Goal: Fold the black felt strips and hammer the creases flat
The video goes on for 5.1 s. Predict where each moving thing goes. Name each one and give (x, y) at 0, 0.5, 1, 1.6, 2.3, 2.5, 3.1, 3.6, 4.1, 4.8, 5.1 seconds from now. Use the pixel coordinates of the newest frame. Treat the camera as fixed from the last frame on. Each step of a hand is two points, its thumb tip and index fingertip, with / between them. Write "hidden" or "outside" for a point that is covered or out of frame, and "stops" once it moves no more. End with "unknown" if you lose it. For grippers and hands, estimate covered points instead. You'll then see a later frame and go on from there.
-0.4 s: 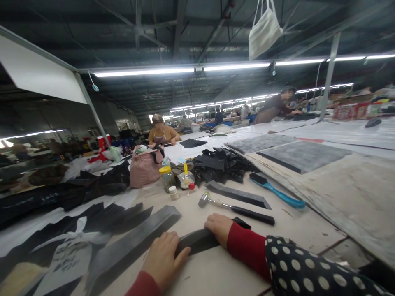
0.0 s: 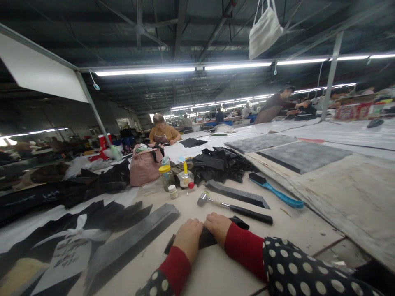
small mallet with black handle: (232, 207) (232, 207) (232, 207) (232, 207) (232, 207) (232, 207) (232, 207) (231, 204) (259, 217) (263, 217) (260, 237)
black felt strip: (207, 236) (207, 237) (207, 239) (216, 237) (217, 236) (210, 235) (209, 236) (206, 236) (206, 237) (210, 235) (210, 237)
left hand: (196, 231)/(202, 234) (196, 233)/(202, 235) (199, 240)/(203, 240) (205, 239)/(212, 229) (218, 234)/(220, 233) (218, 235)/(222, 231) (220, 234)/(227, 230) (224, 233)/(231, 228) (223, 234)/(231, 229) (218, 239)/(226, 235) (207, 236)/(211, 233)
right hand: (209, 229)/(207, 230) (212, 231)/(208, 229) (207, 232)/(208, 233) (224, 231)/(221, 231) (228, 238)/(222, 226) (239, 211)/(233, 210) (236, 230)/(232, 231) (237, 209)/(231, 204) (264, 225)/(259, 218) (273, 239)/(259, 220) (272, 250)/(259, 234)

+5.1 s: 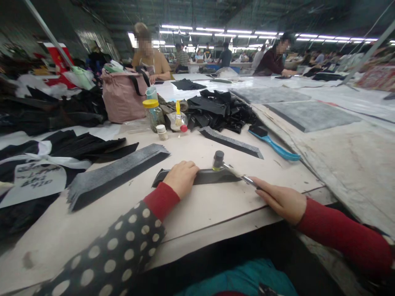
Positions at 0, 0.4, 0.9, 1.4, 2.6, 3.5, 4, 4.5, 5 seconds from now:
small mallet with black handle: (248, 180) (238, 172) (230, 182) (227, 164) (212, 184) (192, 182) (227, 151) (227, 157) (231, 157)
black felt strip: (200, 176) (202, 176) (199, 178) (196, 178) (193, 181) (190, 182) (196, 180) (198, 182) (189, 184)
left hand: (198, 175)/(201, 173) (194, 179)/(200, 176) (186, 179)/(192, 176) (176, 184)/(185, 179) (162, 184)/(166, 183) (161, 187)/(159, 188) (161, 184)/(161, 176) (163, 186)/(162, 182) (163, 175)/(166, 167)
right hand: (260, 191)/(249, 178) (252, 183)/(240, 167) (240, 191)/(229, 178) (238, 181)/(226, 164) (225, 193)/(214, 179) (207, 186)/(197, 175) (236, 163)/(228, 152) (230, 155)/(228, 157) (219, 175)/(212, 162)

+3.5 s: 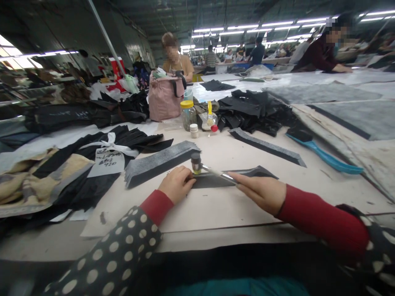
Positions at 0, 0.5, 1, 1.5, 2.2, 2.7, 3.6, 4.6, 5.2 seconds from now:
small mallet with black handle: (228, 178) (267, 151) (262, 158) (268, 158) (268, 158) (268, 158) (268, 158) (268, 158) (257, 156)
black felt strip: (221, 178) (227, 177) (229, 179) (220, 180) (218, 183) (220, 179) (215, 186) (211, 185) (209, 183)
left hand: (194, 179)/(192, 179) (195, 176)/(194, 169) (196, 178)/(195, 174) (198, 167)/(200, 161) (242, 168)/(242, 168) (238, 165)/(233, 171) (246, 169)/(242, 173) (237, 176)/(243, 177) (241, 180)/(246, 177)
right hand: (242, 184)/(230, 172) (275, 165)/(265, 153) (265, 157)/(261, 158) (252, 176)/(244, 161) (246, 173)/(239, 159) (248, 169)/(243, 171) (248, 171)/(244, 177) (245, 173)/(245, 174) (262, 160)/(253, 155)

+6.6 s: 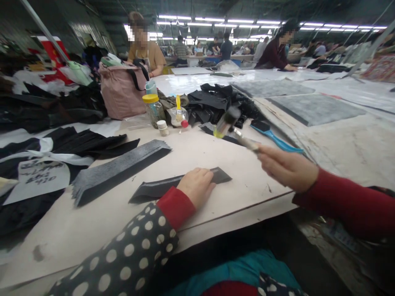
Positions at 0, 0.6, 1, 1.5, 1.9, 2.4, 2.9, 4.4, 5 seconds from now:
small mallet with black handle: (256, 148) (240, 149) (233, 149) (230, 155) (230, 155) (230, 155) (230, 155) (224, 147) (232, 148)
black felt strip: (179, 184) (177, 184) (180, 184) (186, 187) (179, 114) hidden hidden hidden hidden
black felt strip with gray band: (231, 137) (231, 137) (231, 137) (231, 137) (231, 137) (227, 136) (227, 130) (178, 182) (178, 182)
left hand: (215, 185)/(212, 180) (212, 181)/(209, 180) (206, 176)/(203, 170) (207, 175)/(203, 173) (210, 174)/(222, 166) (211, 180)/(217, 176) (214, 182)/(218, 180) (157, 159)/(161, 159) (154, 157)/(160, 155)

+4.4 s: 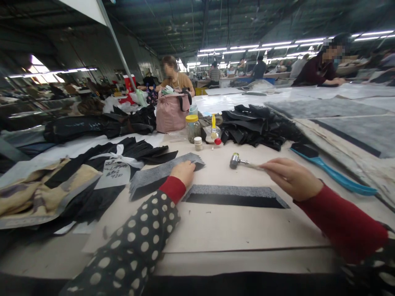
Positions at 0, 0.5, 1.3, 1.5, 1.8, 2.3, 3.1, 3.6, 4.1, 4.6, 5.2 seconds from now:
small mallet with black handle: (262, 169) (273, 169) stops
black felt strip with gray band: (164, 173) (161, 174) (159, 174) (164, 170) (147, 178) (61, 215) (254, 217) (252, 201) (242, 191) (235, 194) (235, 197)
left hand: (193, 171)/(195, 171) (190, 168)/(195, 166) (183, 162)/(184, 162) (175, 158)/(176, 158) unknown
right hand: (267, 171)/(258, 168) (204, 173)/(198, 171) (188, 175)/(188, 173) (187, 177)/(186, 174) (187, 177)/(187, 175) (189, 153)/(183, 181) (283, 204)/(273, 201) (284, 190)/(291, 198) (277, 188)/(289, 197) (270, 194)/(286, 199) (269, 196)/(287, 203)

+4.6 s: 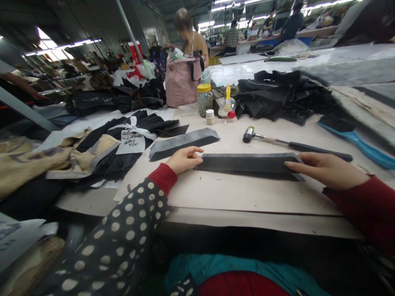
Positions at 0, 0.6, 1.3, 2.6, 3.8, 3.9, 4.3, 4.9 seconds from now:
black felt strip with gray band: (247, 162) (246, 166) (241, 165) (238, 165) stops
left hand: (203, 161)/(204, 153) (204, 163)/(205, 155) (205, 163)/(206, 155) (201, 161)/(203, 163) (289, 176)/(297, 177) (288, 176)/(297, 177) (289, 176)/(294, 176) (290, 178)/(299, 172)
right hand: (285, 165)/(301, 171) (282, 168)/(302, 175) (283, 168)/(298, 174) (294, 175)/(284, 170) (298, 173)/(300, 174) (301, 175)/(298, 174) (304, 177)/(292, 173) (301, 182)/(293, 181)

